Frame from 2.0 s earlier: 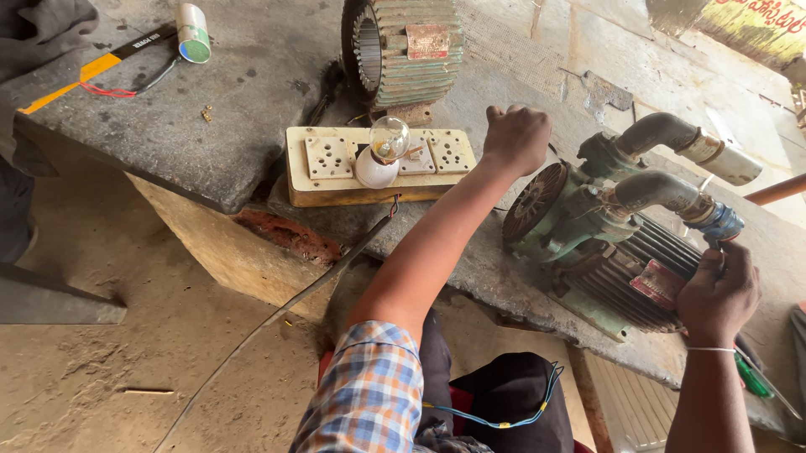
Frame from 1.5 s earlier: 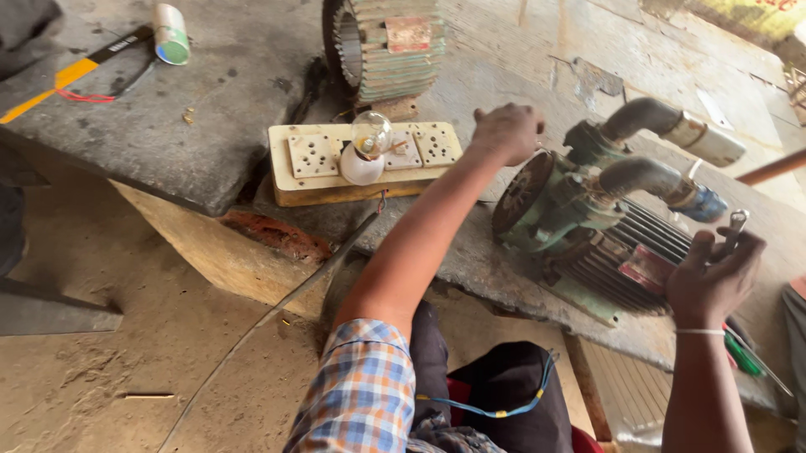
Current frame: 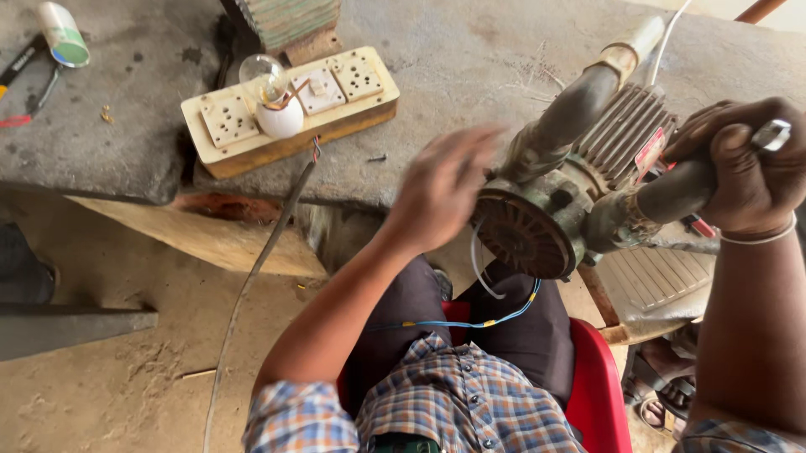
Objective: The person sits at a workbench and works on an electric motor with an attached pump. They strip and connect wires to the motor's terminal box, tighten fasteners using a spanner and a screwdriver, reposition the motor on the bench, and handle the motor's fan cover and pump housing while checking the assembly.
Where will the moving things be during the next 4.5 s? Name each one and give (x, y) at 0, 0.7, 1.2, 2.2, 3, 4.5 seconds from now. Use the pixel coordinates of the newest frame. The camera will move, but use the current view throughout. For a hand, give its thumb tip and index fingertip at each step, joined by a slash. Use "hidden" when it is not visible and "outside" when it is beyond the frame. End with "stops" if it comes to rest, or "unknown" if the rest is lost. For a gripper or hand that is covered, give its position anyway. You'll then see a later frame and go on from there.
green electric motor with pump and pipes: (582, 182) (595, 182) (601, 188) (572, 184) stops
silver ring spanner: (771, 135) outside outside (567, 284) (577, 281) (571, 278)
thin black rubber O-ring: (485, 258) (519, 238) (499, 256) (482, 257) (487, 251) (491, 253)
left hand: (483, 159)/(490, 132) (485, 248)/(494, 242) (483, 237)/(482, 226) (486, 213)/(475, 185) (466, 220)/(463, 186) (466, 208)/(461, 197)
right hand: (730, 134)/(712, 148) outside/(773, 151) (760, 284)/outside (521, 277)/(587, 245) (531, 270)/(590, 244) (522, 267)/(601, 234)

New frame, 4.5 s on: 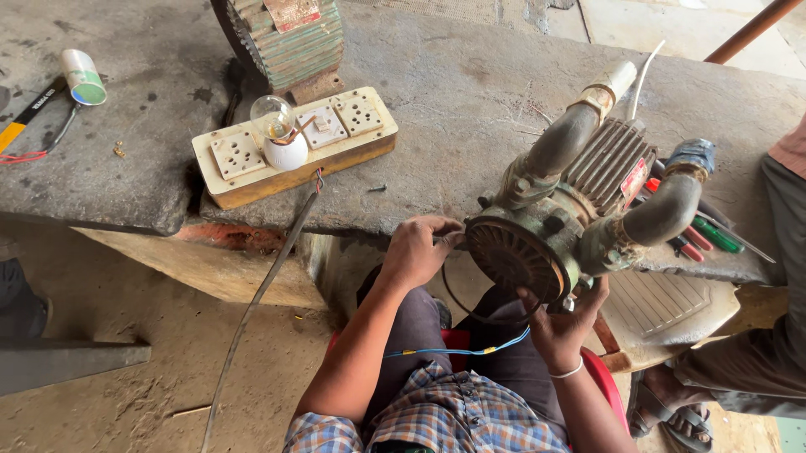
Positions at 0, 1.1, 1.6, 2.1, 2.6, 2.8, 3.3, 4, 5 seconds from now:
silver ring spanner: (568, 303) (559, 311) (552, 311) (545, 309) (538, 306) (538, 306) (532, 311) (535, 316) (516, 325)
thin black rubber O-ring: (489, 279) (478, 280) (479, 277) (475, 275) (478, 267) (487, 265) (484, 267) (481, 267) (474, 278)
left hand: (462, 236)/(457, 225) (453, 233)/(454, 223) (455, 229)/(451, 214) (459, 227)/(458, 218) (460, 217)/(457, 212) (464, 218)/(461, 212) (453, 222)/(451, 219) (453, 252)/(452, 203) (481, 275)/(469, 233)
right hand: (520, 293)/(595, 260) (515, 298)/(595, 268) (510, 303)/(591, 269) (511, 296)/(584, 275) (501, 293)/(577, 267) (498, 298)/(584, 267) (496, 295)/(569, 271) (499, 298)/(549, 264) (488, 312)/(508, 304)

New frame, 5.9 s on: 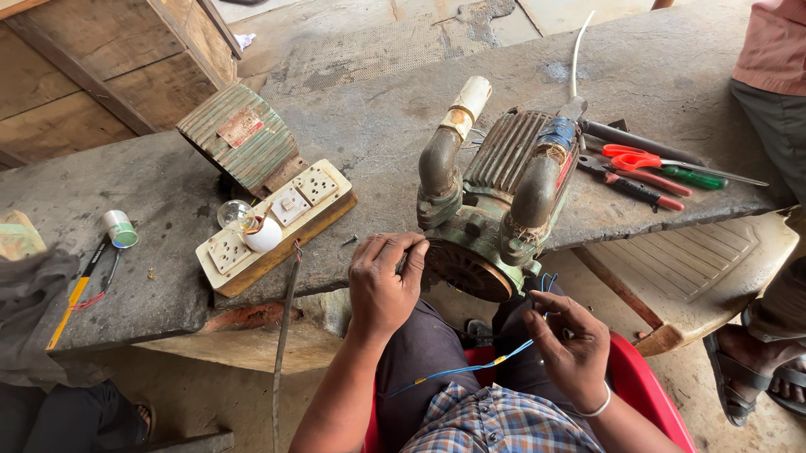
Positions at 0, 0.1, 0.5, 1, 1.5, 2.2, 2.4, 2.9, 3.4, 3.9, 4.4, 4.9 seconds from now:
silver ring spanner: (563, 336) (567, 339) (555, 362) (525, 359) (521, 351) hidden hidden hidden hidden (594, 188) stops
thin black rubber O-ring: (472, 292) (472, 296) (479, 306) (448, 315) (445, 318) (364, 179) (345, 148) stops
left hand: (423, 243)/(418, 241) (424, 247)/(419, 244) (432, 266)/(430, 252) (423, 277)/(421, 261) (433, 276)/(433, 266) (336, 85)/(336, 91) (344, 136)/(344, 123) (361, 297)/(360, 284) (375, 310)/(374, 295) (369, 312)/(367, 299) (367, 308)/(362, 296) (437, 164)/(428, 130)
right hand: (529, 317)/(535, 296) (533, 319)/(540, 299) (531, 329)/(541, 298) (503, 337)/(507, 307) (498, 345)/(497, 314) (564, 352)/(567, 339) (580, 345)/(580, 331) (580, 330)/(576, 319) (773, 211)/(733, 213) (678, 200)/(684, 184) (782, 251)/(697, 199) (597, 256)/(625, 194)

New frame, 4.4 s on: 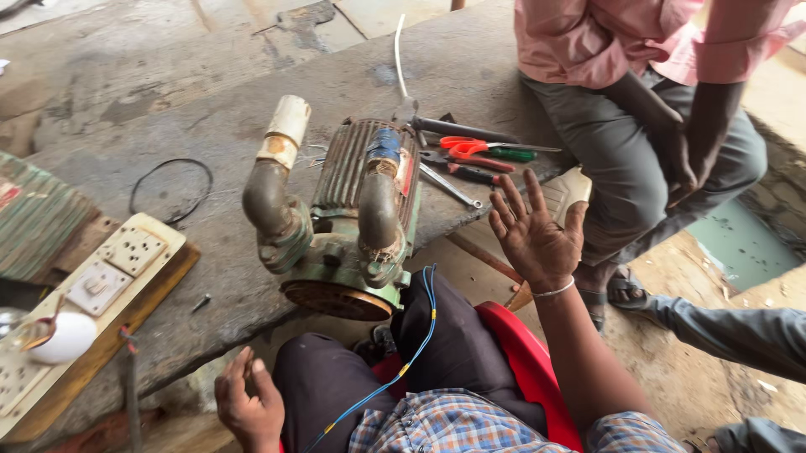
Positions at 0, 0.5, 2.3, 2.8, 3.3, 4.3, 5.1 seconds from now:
green electric motor with pump and pipes: (353, 220) (353, 220) (291, 198) (324, 190) (331, 186) (341, 184) (325, 197)
left hand: (257, 361)/(248, 350) (279, 197)/(257, 161) unknown
right hand: (588, 200)/(525, 171) (461, 246)/(469, 183) (257, 189)/(252, 165) (338, 150)/(355, 145) (341, 132)/(350, 130) (331, 129)/(347, 130) (320, 164)/(344, 149)

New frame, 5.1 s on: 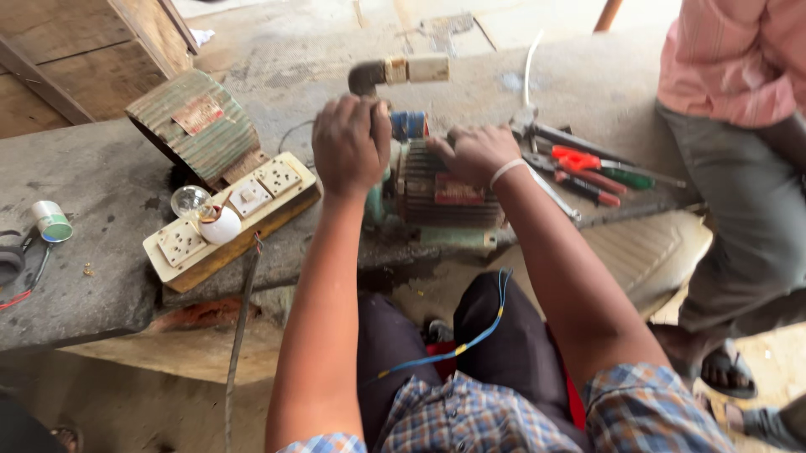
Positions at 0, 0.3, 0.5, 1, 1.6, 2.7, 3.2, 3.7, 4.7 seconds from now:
green electric motor with pump and pipes: (428, 176) (423, 179) (416, 177) (422, 172) (439, 167) (415, 172) (415, 172) (426, 185) (411, 172)
left hand: (381, 106)/(376, 111) (361, 144)/(352, 115) (348, 128)/(345, 101) (350, 119)/(349, 92) (365, 112)/(354, 85) (319, 273)/(312, 256) (322, 131)/(311, 104) (340, 103)/(347, 86) (330, 162)/(336, 146)
right hand: (429, 148)/(452, 142) (425, 161)/(451, 139) (421, 156)/(450, 145) (494, 116)/(434, 152) (446, 155)/(455, 123) (577, 273)/(558, 276) (560, 123)/(520, 128) (432, 174)/(422, 144) (481, 220)/(470, 210)

